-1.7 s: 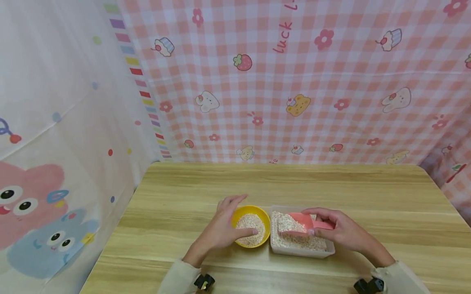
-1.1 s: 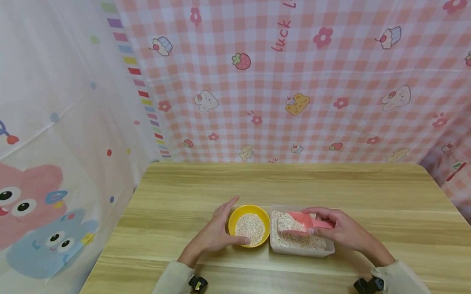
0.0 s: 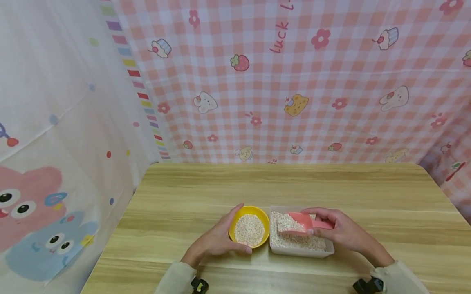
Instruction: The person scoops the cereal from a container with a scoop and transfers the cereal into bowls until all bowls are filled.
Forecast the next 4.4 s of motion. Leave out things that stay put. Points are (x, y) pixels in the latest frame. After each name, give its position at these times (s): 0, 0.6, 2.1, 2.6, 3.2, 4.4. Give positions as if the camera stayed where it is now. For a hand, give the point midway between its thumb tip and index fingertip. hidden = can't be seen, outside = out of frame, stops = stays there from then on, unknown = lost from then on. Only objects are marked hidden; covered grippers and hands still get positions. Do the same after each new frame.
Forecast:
pink plastic scoop: (301, 223) (301, 223) (302, 220) (303, 214) (302, 208) (276, 210)
right hand: (300, 218) (301, 219) (304, 216) (305, 212) (304, 205) (276, 207)

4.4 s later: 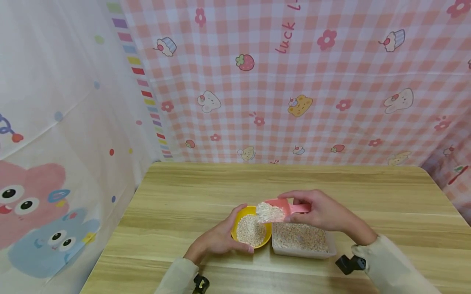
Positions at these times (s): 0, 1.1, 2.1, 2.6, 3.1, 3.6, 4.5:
pink plastic scoop: (279, 211) (264, 216) (262, 217) (262, 217) (259, 214) (259, 213) (261, 209)
right hand: (279, 207) (264, 211) (261, 211) (259, 212) (257, 210) stops

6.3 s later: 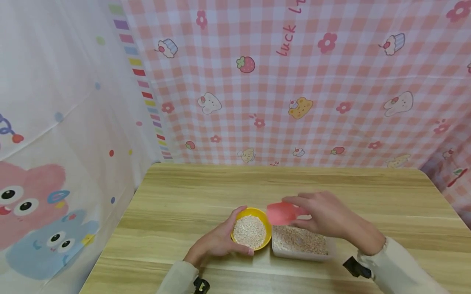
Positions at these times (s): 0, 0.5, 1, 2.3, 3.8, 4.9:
pink plastic scoop: (284, 213) (303, 222) (311, 232) (310, 238) (301, 236) (301, 235)
left hand: (248, 222) (248, 222) (249, 222) (268, 223) (276, 225) (276, 225)
right hand: (283, 211) (301, 219) (308, 228) (306, 236) (295, 233) (297, 231)

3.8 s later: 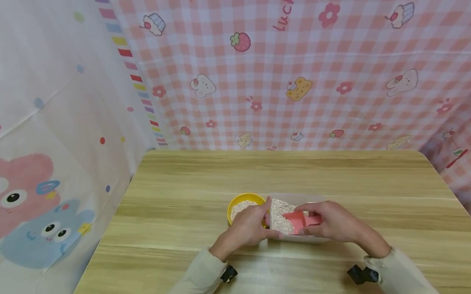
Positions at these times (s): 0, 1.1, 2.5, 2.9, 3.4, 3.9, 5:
left hand: (273, 211) (273, 211) (274, 212) (269, 210) (257, 205) (240, 201) (242, 206)

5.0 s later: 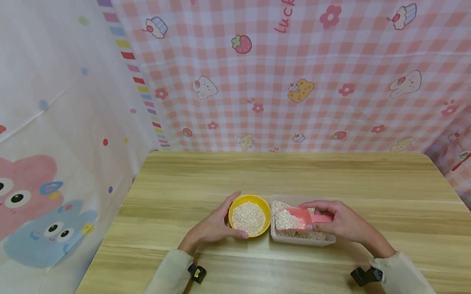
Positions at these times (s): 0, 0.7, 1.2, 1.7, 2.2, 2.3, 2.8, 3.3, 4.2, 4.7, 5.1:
pink plastic scoop: (300, 219) (300, 219) (299, 217) (299, 210) (295, 206) (293, 205) (287, 203) (278, 204) (270, 207) (268, 211) (267, 211)
right hand: (300, 214) (300, 214) (299, 212) (300, 207) (295, 203) (294, 201) (289, 199) (279, 200) (268, 202) (267, 205) (266, 206)

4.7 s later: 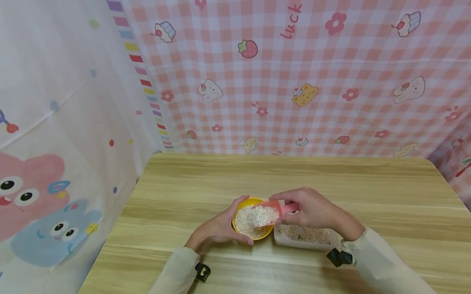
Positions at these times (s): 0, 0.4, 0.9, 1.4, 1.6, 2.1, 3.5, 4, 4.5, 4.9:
pink plastic scoop: (272, 213) (271, 214) (270, 215) (271, 215) (272, 215) (272, 216) (275, 214) (275, 213) (277, 211) (291, 209)
right hand: (270, 208) (270, 209) (269, 211) (270, 211) (270, 211) (270, 213) (274, 211) (274, 212) (276, 209) (291, 206)

